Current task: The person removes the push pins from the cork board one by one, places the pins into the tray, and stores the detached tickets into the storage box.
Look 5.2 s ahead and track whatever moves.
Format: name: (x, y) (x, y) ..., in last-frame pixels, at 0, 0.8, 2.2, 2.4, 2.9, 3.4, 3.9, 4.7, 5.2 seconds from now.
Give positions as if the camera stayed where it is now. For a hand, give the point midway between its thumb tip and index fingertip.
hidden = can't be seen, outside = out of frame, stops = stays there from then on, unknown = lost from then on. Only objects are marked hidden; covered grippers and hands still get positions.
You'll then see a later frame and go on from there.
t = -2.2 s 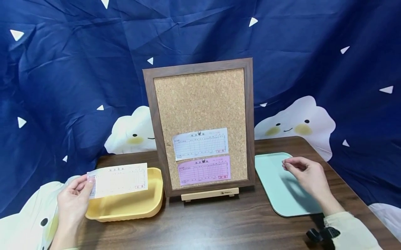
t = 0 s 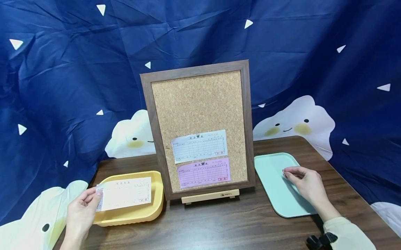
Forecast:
white paper ticket: (123, 194) (126, 194) (137, 203) stops
small gold push pin: (283, 172) (284, 176) (277, 179) stops
left hand: (105, 188) (110, 187) (110, 189) (109, 188) (110, 183) (111, 181) (115, 179) (118, 175) (120, 172)
right hand: (289, 171) (289, 175) (291, 176) (291, 175) (294, 168) (292, 165) (292, 163) (289, 159) (286, 158)

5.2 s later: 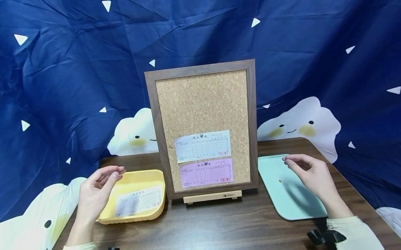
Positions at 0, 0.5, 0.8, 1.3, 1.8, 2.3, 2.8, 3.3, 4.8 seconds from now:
left hand: (123, 170) (125, 170) (126, 169) (126, 170) (129, 169) (133, 169) (138, 167) (141, 165) (152, 161)
right hand: (291, 160) (290, 160) (289, 160) (288, 159) (284, 158) (280, 156) (277, 154) (272, 155) (260, 151)

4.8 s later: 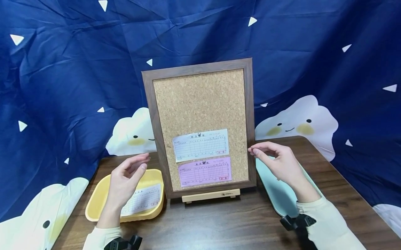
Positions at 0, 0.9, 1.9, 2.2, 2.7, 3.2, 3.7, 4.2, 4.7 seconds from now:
left hand: (150, 161) (156, 159) (160, 159) (161, 159) (161, 156) (165, 155) (167, 154) (170, 153) (174, 150)
right hand: (258, 150) (254, 149) (246, 151) (244, 150) (240, 149) (236, 147) (233, 147) (228, 144) (222, 142)

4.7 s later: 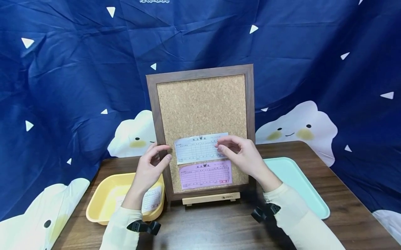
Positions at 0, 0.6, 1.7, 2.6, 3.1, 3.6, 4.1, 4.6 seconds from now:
left hand: (175, 152) (179, 151) (182, 151) stops
right hand: (223, 145) (216, 144) (211, 141) (207, 139) stops

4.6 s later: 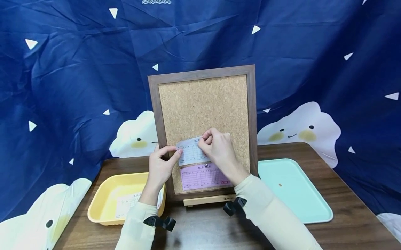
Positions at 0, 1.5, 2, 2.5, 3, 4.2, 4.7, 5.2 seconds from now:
light blue paper ticket: (203, 149) (203, 149) (203, 149) (202, 149) (200, 149) (192, 149) (188, 149) (185, 150)
small metal push pin: (202, 138) (202, 139) (203, 139) (206, 140) (215, 143) (224, 144) (227, 144) (228, 144)
left hand: (185, 150) (186, 151) (186, 150) (185, 150) (182, 150) (174, 150) (169, 151) (166, 152)
right hand: (208, 139) (209, 140) (209, 141) (212, 142) (221, 144) (231, 144) (234, 145) (235, 145)

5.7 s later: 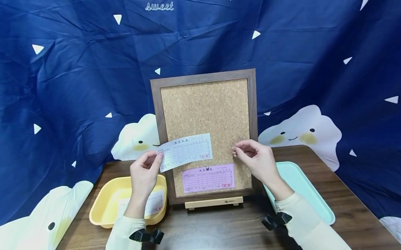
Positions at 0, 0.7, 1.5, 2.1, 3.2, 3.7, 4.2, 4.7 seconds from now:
light blue paper ticket: (185, 151) (182, 154) (178, 154) (179, 153) (172, 153) (171, 155) (165, 157) (160, 159)
small metal push pin: (233, 147) (238, 148) (245, 149) (249, 150) (263, 152) (267, 154) (271, 157) (275, 158)
left hand: (166, 154) (162, 154) (158, 154) (159, 153) (153, 154) (151, 156) (145, 158) (140, 160)
right hand: (240, 148) (246, 150) (252, 151) (257, 150) (270, 153) (274, 156) (278, 157) (281, 159)

